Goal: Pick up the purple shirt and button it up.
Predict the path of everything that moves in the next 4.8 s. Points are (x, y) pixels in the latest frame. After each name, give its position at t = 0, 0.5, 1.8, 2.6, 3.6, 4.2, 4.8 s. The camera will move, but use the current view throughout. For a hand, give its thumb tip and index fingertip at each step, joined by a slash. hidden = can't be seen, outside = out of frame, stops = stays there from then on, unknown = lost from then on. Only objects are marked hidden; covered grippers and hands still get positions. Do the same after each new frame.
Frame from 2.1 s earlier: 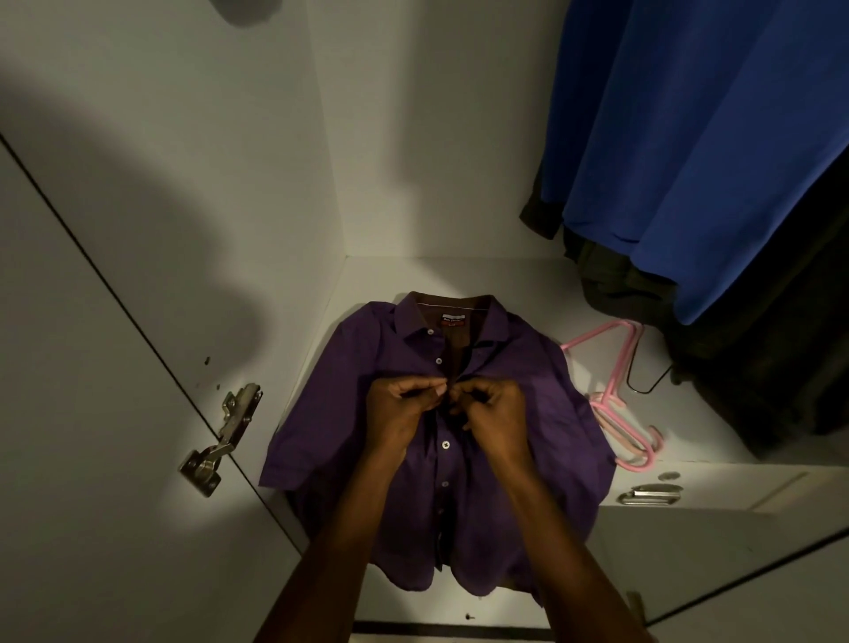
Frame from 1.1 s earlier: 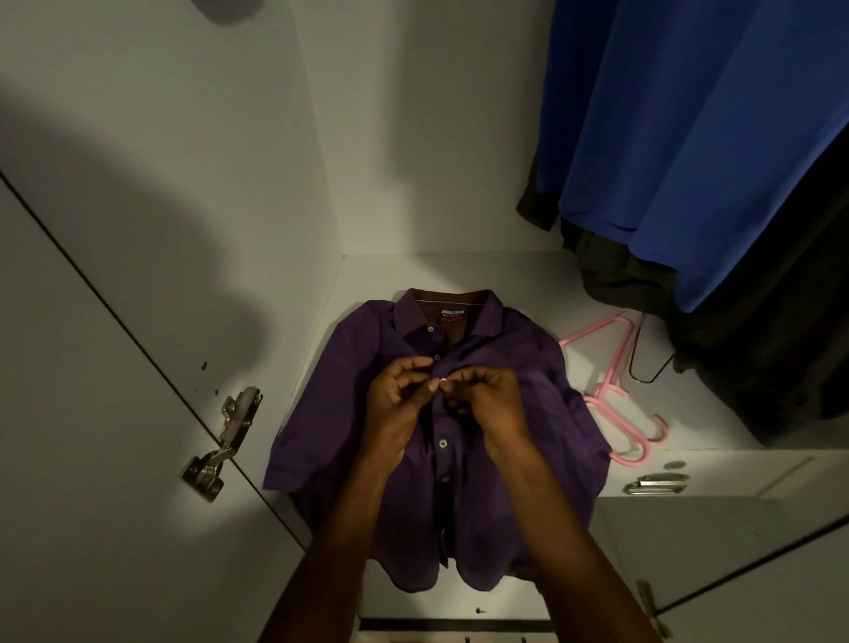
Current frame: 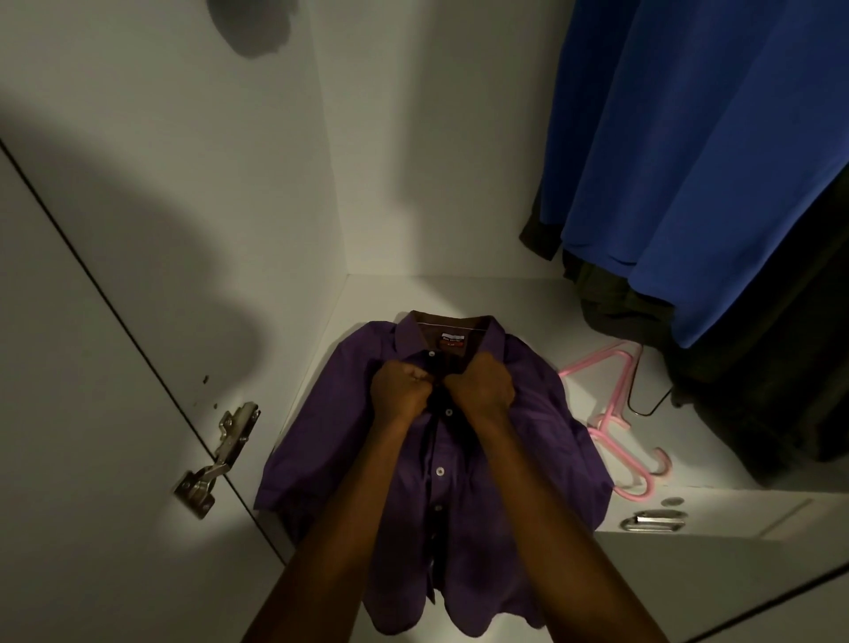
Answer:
left hand: (421, 389)/(431, 386) (433, 383)/(432, 379) (439, 381)/(438, 373) (435, 380)/(436, 371) (432, 381)/(423, 370) (439, 353)/(436, 353) (450, 338)/(442, 343)
right hand: (446, 373)/(464, 377) (461, 361)/(462, 377) (452, 378)/(447, 377) (450, 384)/(445, 383) (444, 385)/(448, 390) (457, 356)/(458, 363) (466, 355)/(481, 362)

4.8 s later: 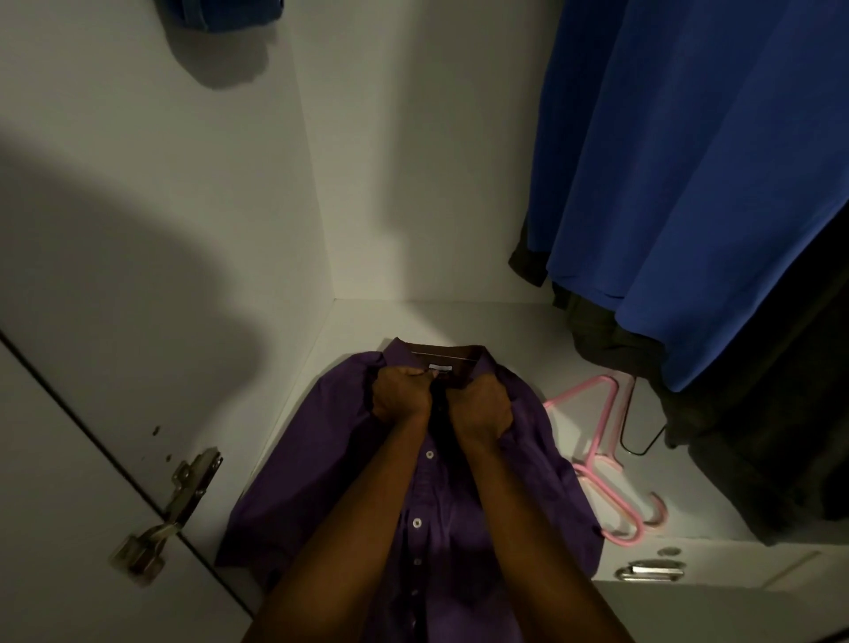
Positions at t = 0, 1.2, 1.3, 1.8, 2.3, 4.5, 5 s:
left hand: (435, 369)/(426, 375) (433, 383)/(434, 376) (431, 383)/(431, 377) (432, 381)/(429, 376) (430, 383)/(431, 377) (431, 388)/(432, 383) (434, 389)/(434, 382)
right hand: (452, 388)/(467, 395) (445, 391)/(454, 385) (445, 386)/(452, 383) (450, 388)/(463, 374) (441, 384)/(464, 367) (615, 401)/(619, 398) unknown

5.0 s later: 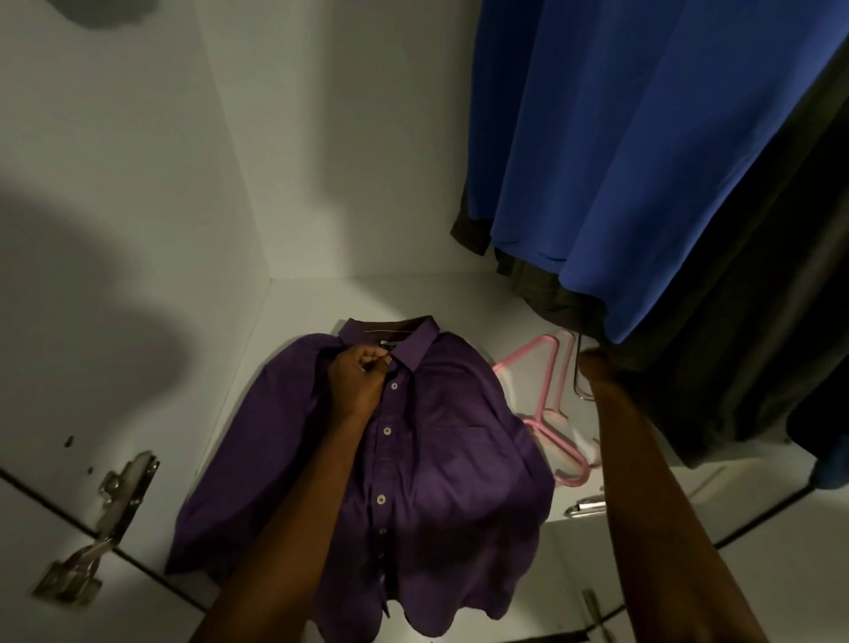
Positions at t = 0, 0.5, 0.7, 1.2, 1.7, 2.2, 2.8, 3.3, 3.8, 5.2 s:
purple button-up shirt: (387, 471) (385, 473) (384, 473) (384, 477) (383, 469) (380, 471) (381, 468) (376, 446) (385, 434) (387, 464)
thin metal wire hanger: hidden (544, 362) (513, 366) (455, 386) (463, 334) (362, 326) (427, 220) (373, 282) (390, 296) (392, 320)
left hand: (386, 363)/(385, 356) (383, 362)/(382, 356) (385, 361)/(384, 355) (394, 365)/(388, 358) (397, 356)/(397, 349) (382, 348)/(386, 355) (373, 329)/(348, 335) (331, 301)/(332, 320) (316, 277)/(318, 277) (370, 300)/(347, 317)

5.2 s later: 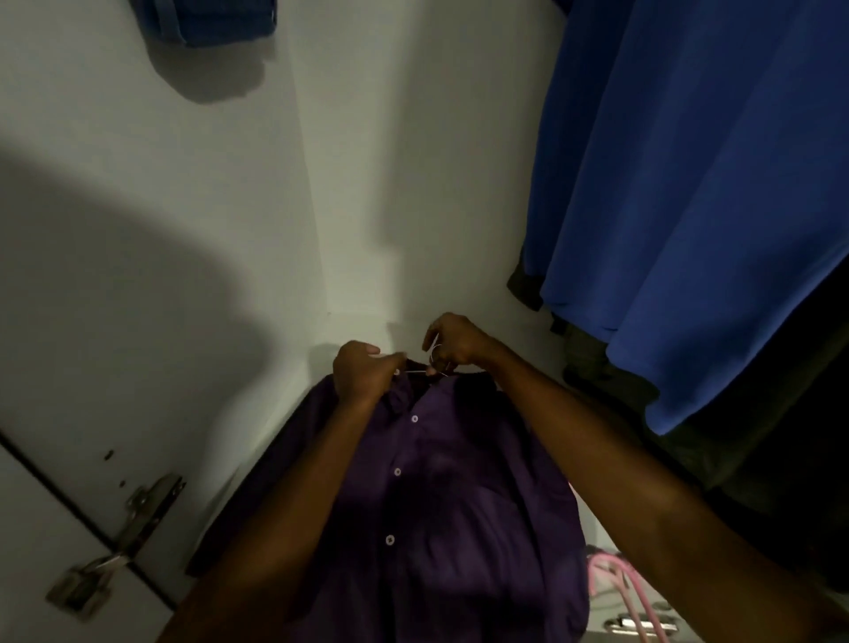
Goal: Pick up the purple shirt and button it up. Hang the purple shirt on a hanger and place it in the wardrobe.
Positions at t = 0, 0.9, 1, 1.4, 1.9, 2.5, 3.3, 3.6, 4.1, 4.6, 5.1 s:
purple button-up shirt: (405, 524) (400, 557) (399, 560) (406, 569) (404, 563) (406, 557) (405, 555) stops
thin metal wire hanger: (431, 370) (427, 391) (425, 391) (411, 392) stops
left hand: (411, 348)/(387, 361) (419, 456)/(412, 444) (419, 469)/(412, 459) (417, 427)/(403, 436) (413, 402)/(407, 408) (414, 414)/(412, 406) (408, 416)/(410, 411) (402, 416)/(405, 406) (407, 411)/(405, 404) (399, 412)/(407, 411) (385, 373)/(380, 367)
right hand: (434, 371)/(434, 352) (473, 457)/(485, 435) (472, 458)/(483, 434) (458, 448)/(451, 432) (429, 411)/(437, 427) (432, 418)/(430, 416) (424, 418)/(420, 416) (417, 422)/(412, 413) (412, 422)/(414, 415) (413, 415)/(409, 420) (425, 418)/(420, 422)

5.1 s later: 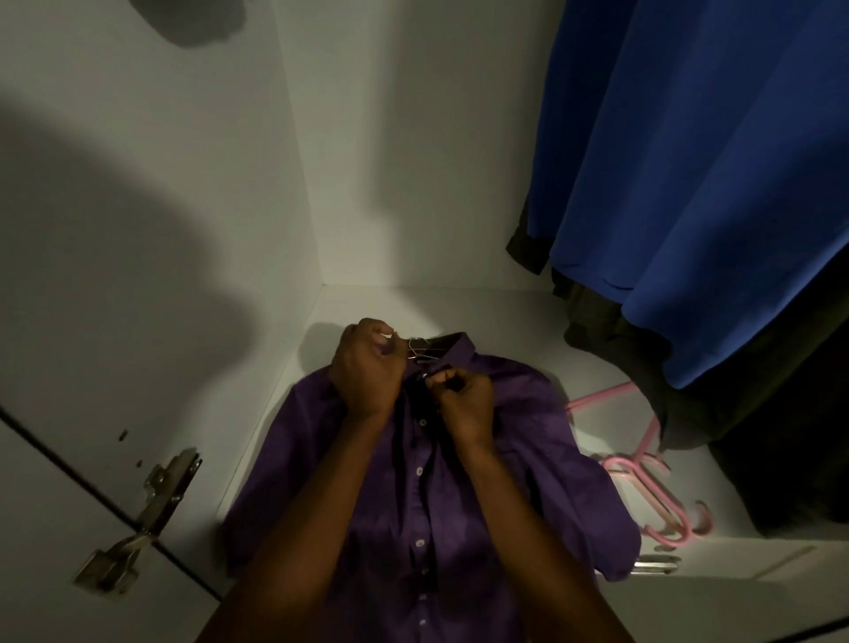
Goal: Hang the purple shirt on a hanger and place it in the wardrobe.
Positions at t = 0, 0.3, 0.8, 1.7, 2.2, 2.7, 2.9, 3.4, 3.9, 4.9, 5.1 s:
purple button-up shirt: (422, 510) (426, 490) (427, 472) (359, 611) hidden hidden hidden hidden hidden outside outside
thin metal wire hanger: (418, 354) (431, 351) (423, 338) (440, 190) hidden hidden hidden hidden hidden hidden hidden
left hand: (394, 341)/(389, 335) (418, 355)/(406, 346) (417, 344)/(396, 334) (456, 184)/(442, 146) outside unknown
right hand: (436, 383)/(431, 387) (462, 361)/(470, 349) (481, 364)/(472, 355) (555, 245)/(537, 230) (687, 182)/(651, 44) unknown

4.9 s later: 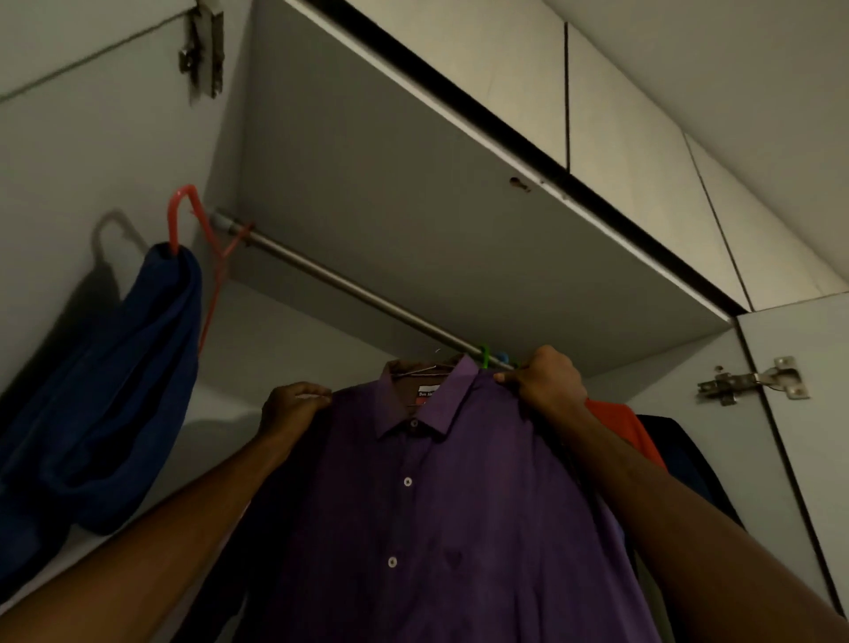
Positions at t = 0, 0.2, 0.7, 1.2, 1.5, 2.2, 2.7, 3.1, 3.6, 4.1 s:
purple button-up shirt: (424, 537) (402, 520) (413, 525) (416, 548) (418, 576) outside outside outside hidden hidden
thin metal wire hanger: (428, 373) (422, 370) (429, 365) (429, 367) (434, 369) (474, 364) hidden hidden hidden hidden
left hand: (335, 402)/(334, 397) (358, 396)/(356, 395) (393, 396)/(389, 396) (394, 420)/(372, 406) (398, 464)/(389, 446) outside unknown
right hand: (493, 373)/(523, 379) (487, 372)/(514, 378) (492, 363)/(509, 371) (494, 380)/(515, 387) (502, 409)/(532, 391) outside/(468, 639) unknown

